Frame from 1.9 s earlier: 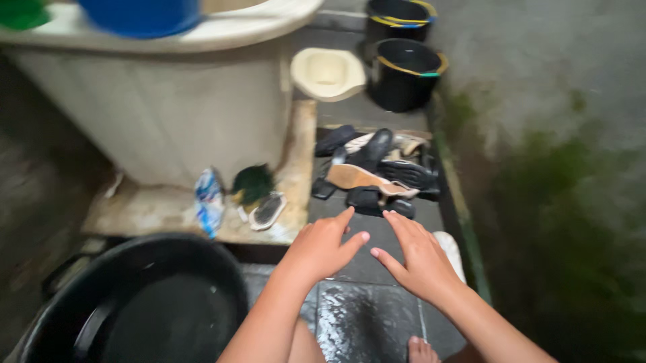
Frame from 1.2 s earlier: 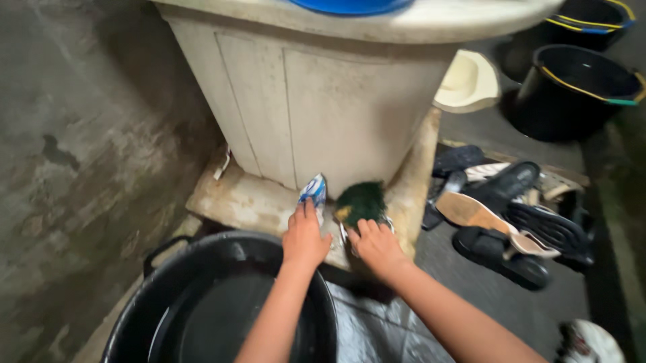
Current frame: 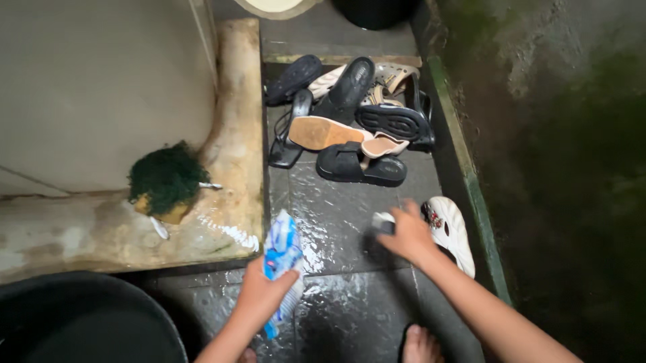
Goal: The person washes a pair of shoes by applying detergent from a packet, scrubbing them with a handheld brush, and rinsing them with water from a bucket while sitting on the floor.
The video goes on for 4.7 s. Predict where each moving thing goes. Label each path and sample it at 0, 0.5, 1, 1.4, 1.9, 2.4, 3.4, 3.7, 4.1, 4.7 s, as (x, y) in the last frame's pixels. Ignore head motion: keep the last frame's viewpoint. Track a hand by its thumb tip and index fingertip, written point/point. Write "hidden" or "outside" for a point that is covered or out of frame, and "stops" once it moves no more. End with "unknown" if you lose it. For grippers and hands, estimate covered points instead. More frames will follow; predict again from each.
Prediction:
blue and white detergent packet: (283, 264) (275, 263) (268, 264) (258, 262) (253, 251) (249, 259) (250, 261) (258, 261) (266, 265) (261, 271)
white scrub brush with dark bristles: (384, 224) (414, 214) (332, 269) (332, 218) (293, 230) (277, 226) (266, 226) (271, 230) (279, 237) (265, 233)
white clog with colorful charms: (449, 235) (415, 194) (318, 241) (297, 233) stops
left hand: (294, 271)/(293, 259) (291, 268)/(288, 261) (291, 269)/(292, 263) (287, 275)/(282, 255) (286, 266)/(280, 259) (285, 264)/(283, 246) (278, 256)/(275, 263) (281, 260)/(282, 265) (285, 266)/(284, 276) (265, 285)/(255, 279)
right hand: (379, 236)/(385, 211) (419, 222)/(429, 204) (328, 268)/(328, 238) (339, 206)/(328, 203) (297, 222)/(290, 221) (289, 211)/(278, 206) (281, 205)/(270, 204) (283, 213)/(272, 207) (288, 220)/(276, 217) (270, 211)/(258, 227)

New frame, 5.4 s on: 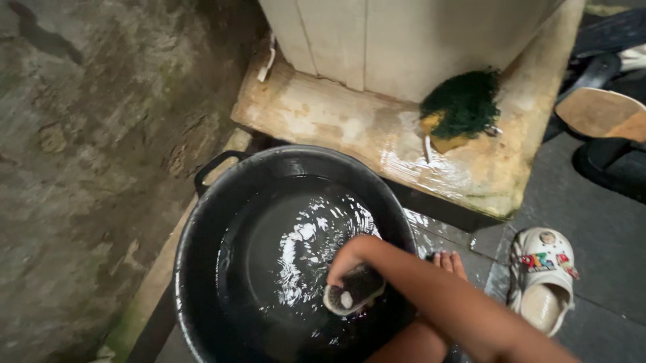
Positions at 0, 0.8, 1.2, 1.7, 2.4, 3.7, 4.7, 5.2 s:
blue and white detergent packet: (432, 283) (415, 281) stops
white scrub brush with dark bristles: (353, 290) (553, 286) (547, 307) (524, 287) (534, 265) (534, 268) (541, 276) (541, 276)
white clog with colorful charms: (542, 280) (519, 292) (501, 309) (484, 303) (490, 301) (513, 279) (523, 285) (523, 287)
left hand: (470, 280)/(451, 252) (488, 316)/(470, 293) (473, 310)/(461, 305) (457, 306)/(457, 282) (455, 306)/(457, 280) (478, 295)/(463, 255) (480, 296)/(483, 276) (474, 295)/(482, 276)
right hand: (334, 293)/(337, 295) (563, 274)/(547, 262) (562, 295)/(541, 286) (520, 295)/(526, 266) (520, 274)/(530, 245) (520, 280)/(530, 249) (526, 280)/(541, 256) (522, 272)/(535, 254)

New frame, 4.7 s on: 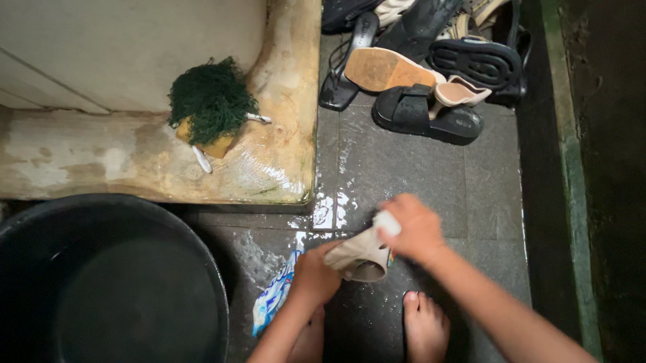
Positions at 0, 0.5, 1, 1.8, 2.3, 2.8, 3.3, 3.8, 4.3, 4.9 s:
white scrub brush with dark bristles: (388, 223) (387, 224) (383, 219) (352, 244) (369, 230) (380, 224) (381, 225) (385, 229) (402, 247) (392, 252)
white clog with colorful charms: (361, 254) (361, 257) (361, 255) (345, 261) (351, 252) (355, 246) (354, 249) (371, 262) (384, 263) (379, 273)
left hand: (346, 267)/(345, 245) (341, 269)/(344, 246) (343, 270)/(343, 243) (342, 265)/(344, 246) (340, 255)/(342, 242) (340, 246)/(339, 235) (334, 252)/(339, 236) (344, 253)/(351, 239) (365, 251)/(370, 244) (360, 270)/(369, 253)
right hand: (378, 231)/(381, 205) (372, 227)/(376, 205) (375, 216)/(373, 206) (354, 241)/(352, 230) (366, 230)/(362, 219) (379, 218)/(375, 209) (377, 223)/(374, 210) (382, 221)/(379, 212) (402, 235)/(396, 228) (393, 244)/(388, 236)

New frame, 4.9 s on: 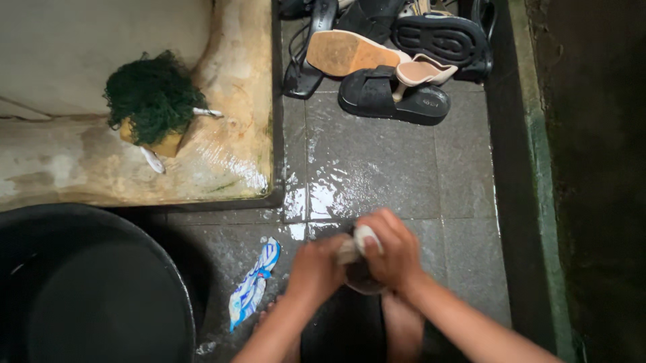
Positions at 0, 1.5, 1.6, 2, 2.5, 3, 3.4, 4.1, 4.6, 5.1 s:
white scrub brush with dark bristles: (366, 241) (341, 236) (359, 229) (339, 250) (323, 266) (322, 263) (361, 214) (362, 216) (369, 212) (379, 205)
white clog with colorful charms: (358, 262) (342, 238) (340, 246) (344, 234) (351, 229) (357, 230) (344, 244) stops
left hand: (339, 260)/(347, 243) (327, 252)/(326, 230) (322, 257)/(327, 235) (316, 254)/(319, 236) (312, 270)/(314, 238) (313, 268)/(319, 239) (316, 266)/(325, 241) (318, 265)/(324, 243) (323, 255)/(323, 241) (314, 267)/(310, 253)
right hand: (367, 233)/(363, 225) (336, 240)/(338, 223) (347, 232)/(353, 215) (340, 249)/(344, 232) (323, 266)/(331, 240) (320, 262)/(325, 243) (353, 218)/(356, 206) (358, 219)/(359, 203) (362, 212)/(365, 200) (373, 205)/(376, 196)

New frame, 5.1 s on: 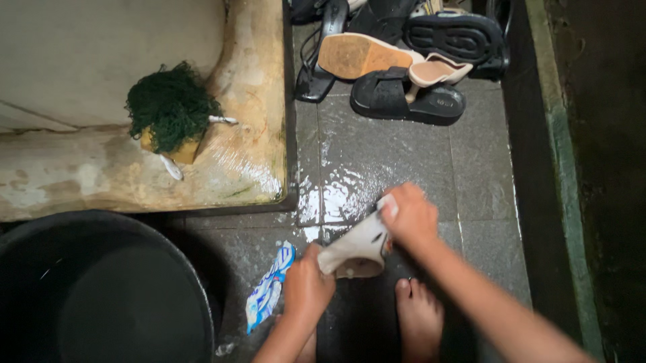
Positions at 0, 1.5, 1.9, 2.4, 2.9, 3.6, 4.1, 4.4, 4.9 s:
white scrub brush with dark bristles: (389, 207) (390, 210) (369, 225) (377, 233) (369, 231) (371, 228) (361, 214) (333, 250) (344, 244)
white clog with colorful charms: (356, 249) (353, 252) (366, 281) (359, 272) (348, 265) (348, 273) (347, 264) (346, 267) (347, 270)
left hand: (323, 270)/(320, 256) (329, 279)/(314, 263) (376, 291)/(359, 272) (371, 261)/(340, 251) (365, 288)/(344, 259) (329, 311)/(328, 267) (322, 294)/(325, 267) (324, 292)/(328, 261) (332, 296)/(333, 263)
right hand: (382, 207)/(385, 197) (387, 208)/(391, 202) (375, 211)/(369, 212) (386, 210)/(377, 213) (368, 219)/(366, 216) (367, 219)/(366, 214) (352, 215)/(356, 207) (329, 249)/(331, 233) (339, 245)/(339, 230)

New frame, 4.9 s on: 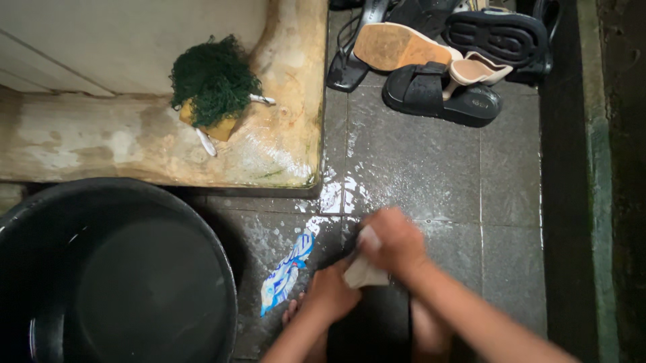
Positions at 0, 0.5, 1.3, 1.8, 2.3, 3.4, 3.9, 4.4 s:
white scrub brush with dark bristles: (367, 239) (389, 229) (342, 273) (346, 261) (358, 248) (390, 224) (391, 225) (369, 241)
white clog with colorful charms: (365, 265) (369, 262) (376, 253) (371, 254) (362, 263) (364, 263) (362, 262) (357, 268)
left hand: (349, 289)/(351, 257) (344, 285)/(352, 253) (346, 283)/(342, 263) (344, 287)/(340, 271) (347, 288)/(344, 263) (348, 288)/(347, 264) (352, 290)/(343, 269) (348, 293)/(345, 270)
right hand: (362, 239)/(363, 225) (384, 227)/(385, 215) (367, 237)/(370, 226) (356, 246)/(357, 231) (367, 232)/(369, 222) (385, 221)/(387, 212) (385, 224)/(384, 214) (363, 242)/(364, 233)

